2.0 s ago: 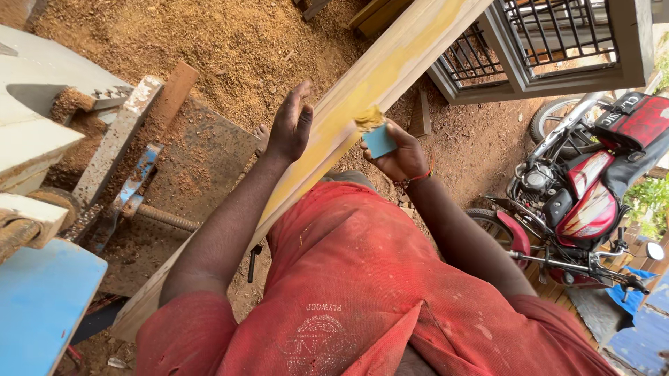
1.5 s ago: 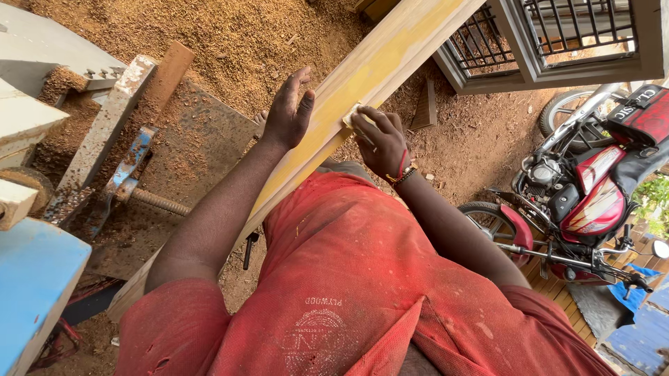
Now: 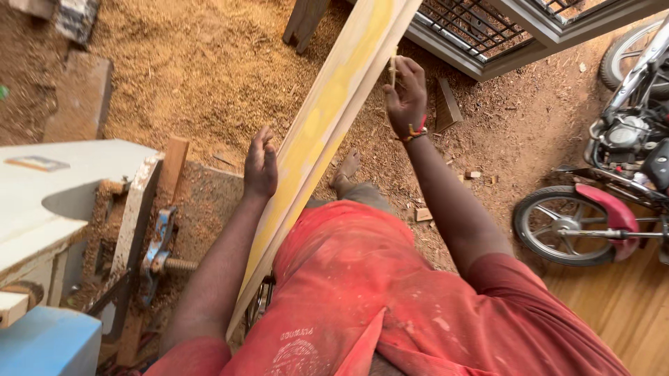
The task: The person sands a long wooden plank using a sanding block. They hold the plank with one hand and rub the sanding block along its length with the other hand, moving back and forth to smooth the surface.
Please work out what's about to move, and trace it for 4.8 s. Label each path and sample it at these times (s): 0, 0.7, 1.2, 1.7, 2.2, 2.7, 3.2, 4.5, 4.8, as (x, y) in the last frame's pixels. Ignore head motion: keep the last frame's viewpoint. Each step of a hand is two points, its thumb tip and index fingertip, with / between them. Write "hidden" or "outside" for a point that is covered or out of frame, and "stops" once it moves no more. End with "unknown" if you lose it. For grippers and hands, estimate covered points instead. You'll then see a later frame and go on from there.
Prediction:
long wooden plank: (300, 157) (306, 162) (303, 172) (311, 169) (310, 155) (315, 151) (319, 146) (324, 153) (319, 173)
small blue scraper card: (393, 71) (373, 84) (358, 132) (396, 128) (390, 62) (383, 84) (407, 85) (434, 8) (426, 16)
left hand: (271, 147)/(264, 127) (272, 153)/(263, 138) (274, 156)/(264, 142) (278, 149)/(271, 135) (270, 157)/(257, 142) (274, 153)/(262, 140) (271, 155)/(262, 143) (275, 146)/(271, 134) (278, 144)/(276, 132)
right hand: (388, 84)/(393, 58) (361, 103)/(368, 80) (344, 149)/(357, 121) (403, 133)/(402, 118) (404, 56)/(403, 44) (390, 85)/(393, 66) (407, 96)/(408, 86) (447, 14)/(437, 3) (435, 25)/(424, 20)

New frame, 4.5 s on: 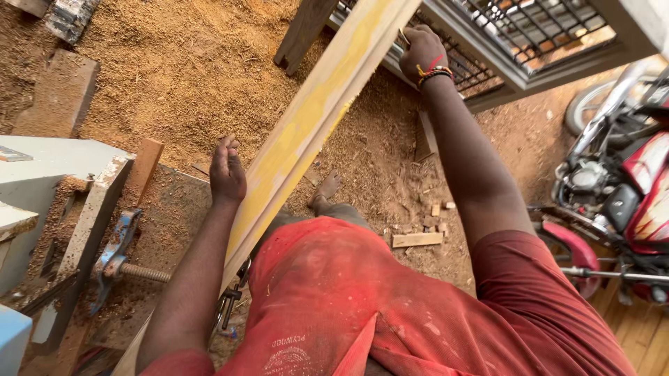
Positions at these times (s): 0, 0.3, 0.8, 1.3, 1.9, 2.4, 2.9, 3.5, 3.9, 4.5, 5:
long wooden plank: (282, 162) (275, 181) (269, 180) (263, 185) (274, 178) (281, 173) (271, 168) (267, 179) (269, 171) stops
small blue scraper card: (403, 40) (396, 46) (353, 104) (320, 147) (347, 158) (359, 151) (351, 148) (301, 121) (314, 117) (284, 120) (306, 100)
left hand: (231, 148)/(231, 137) (234, 147)/(236, 135) (236, 146)/(239, 134) (232, 145)/(237, 134) (247, 149)/(240, 133) (309, 148)/(275, 89) (267, 95)/(237, 74) (252, 123)/(239, 109) (261, 112)/(249, 100) stops
right hand: (415, 46)/(407, 35) (404, 55)/(394, 49) (358, 108)/(348, 102) (336, 155)/(317, 148) (346, 159)/(339, 150) (366, 146)/(361, 144) (365, 147)/(353, 138) (306, 144)/(298, 122) (315, 130)/(317, 117) (289, 130)/(287, 123) (311, 98)/(314, 98)

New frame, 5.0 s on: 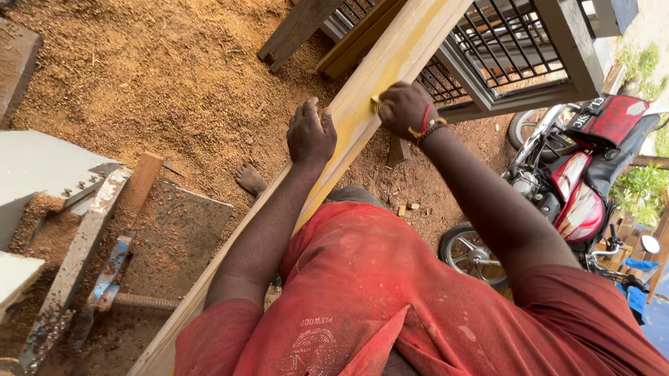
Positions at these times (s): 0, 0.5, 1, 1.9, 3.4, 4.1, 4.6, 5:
long wooden plank: (329, 169) (327, 176) (329, 178) (331, 185) (326, 183) (325, 175) (319, 139) (325, 137)
small blue scraper card: (376, 103) (370, 166) (421, 158) (391, 138) (409, 111) (374, 174) (427, 170) (455, 144)
left hand: (328, 109)/(313, 98) (325, 116)/(314, 104) (326, 123)/(313, 113) (320, 125)/(312, 124) (320, 126)/(313, 127) (329, 132)/(304, 113) (389, 106)/(416, 54) (387, 66)/(386, 31)
right hand: (386, 102)/(383, 102) (377, 162)/(358, 147) (436, 150)/(402, 117) (388, 161)/(395, 145) (414, 120)/(412, 115) (383, 167)/(372, 171) (440, 165)/(422, 157) (472, 138)/(453, 129)

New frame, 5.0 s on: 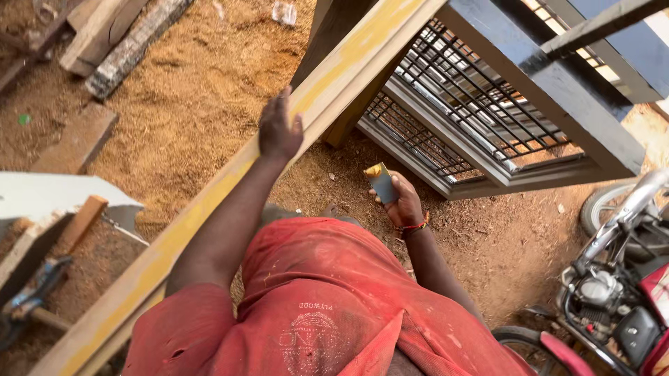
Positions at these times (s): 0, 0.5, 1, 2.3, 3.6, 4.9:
long wooden plank: (238, 175) (272, 176) (276, 170) (277, 153) (289, 146) (332, 117)
small blue scraper card: (382, 184) (360, 126) (339, 80) (343, 129) (405, 120) (390, 34)
left hand: (297, 114)/(285, 84) (274, 108)/(269, 108) (271, 115)/(261, 108) (266, 106)/(256, 99) (249, 120)/(238, 125) (343, 65)/(321, 48)
right hand: (395, 176)/(381, 170) (373, 122)/(362, 113) (347, 93)/(340, 79) (349, 118)/(335, 120) (422, 113)/(406, 106) (390, 38)/(395, 37)

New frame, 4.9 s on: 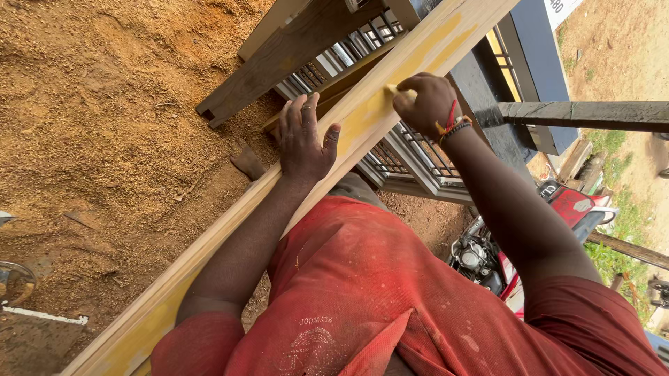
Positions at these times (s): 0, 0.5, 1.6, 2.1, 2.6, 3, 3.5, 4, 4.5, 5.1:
long wooden plank: (319, 183) (321, 176) (337, 168) (338, 160) (307, 187) (145, 300) (170, 304) (317, 168) (357, 111) (371, 92)
small blue scraper card: (395, 93) (367, 143) (409, 166) (415, 174) (446, 169) (371, 133) (369, 147) (418, 167) (468, 92) (467, 21)
left hand: (340, 124)/(313, 92) (319, 129)/(309, 88) (299, 183)/(276, 173) (264, 213)/(238, 198) (277, 189)/(272, 183) (280, 171)/(257, 167) (315, 191)/(300, 174) (283, 177)/(269, 177) (381, 46)/(365, 28) (397, 7)/(361, 4)
right hand: (395, 101)/(398, 95) (372, 140)/(372, 139) (422, 172)/(407, 163) (423, 175)/(408, 166) (466, 169)/(445, 147) (353, 115)/(332, 109) (365, 140)/(342, 129) (431, 169)/(414, 151) (486, 90)/(468, 72) (469, 38)/(469, 21)

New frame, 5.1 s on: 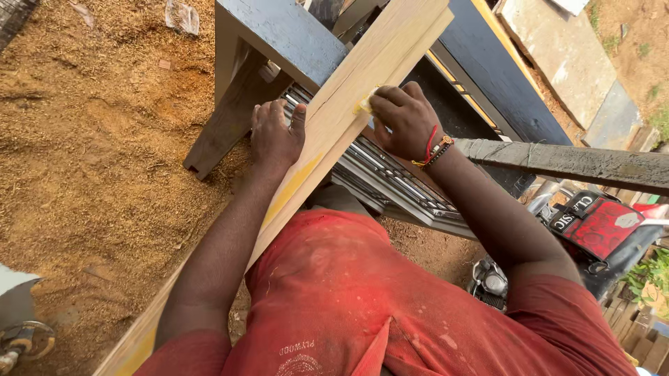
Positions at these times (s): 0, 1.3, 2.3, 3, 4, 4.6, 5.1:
long wooden plank: (303, 178) (291, 173) (290, 166) (303, 147) (300, 147) (310, 140) (300, 152)
small blue scraper card: (369, 106) (363, 68) (395, 79) (397, 67) (385, 68) (391, 16) (367, 90)
left hand: (302, 103)/(280, 99) (294, 96)/(274, 93) (285, 102)/(264, 93) (289, 107)/(262, 95) (288, 105)/(265, 91) (288, 107)/(266, 94) (296, 103)/(273, 90)
right hand: (376, 119)/(370, 106) (370, 74)/(367, 68) (408, 74)/(396, 60) (401, 72)/(402, 62) (380, 80)/(386, 58) (395, 17)/(401, 27) (373, 89)/(375, 95)

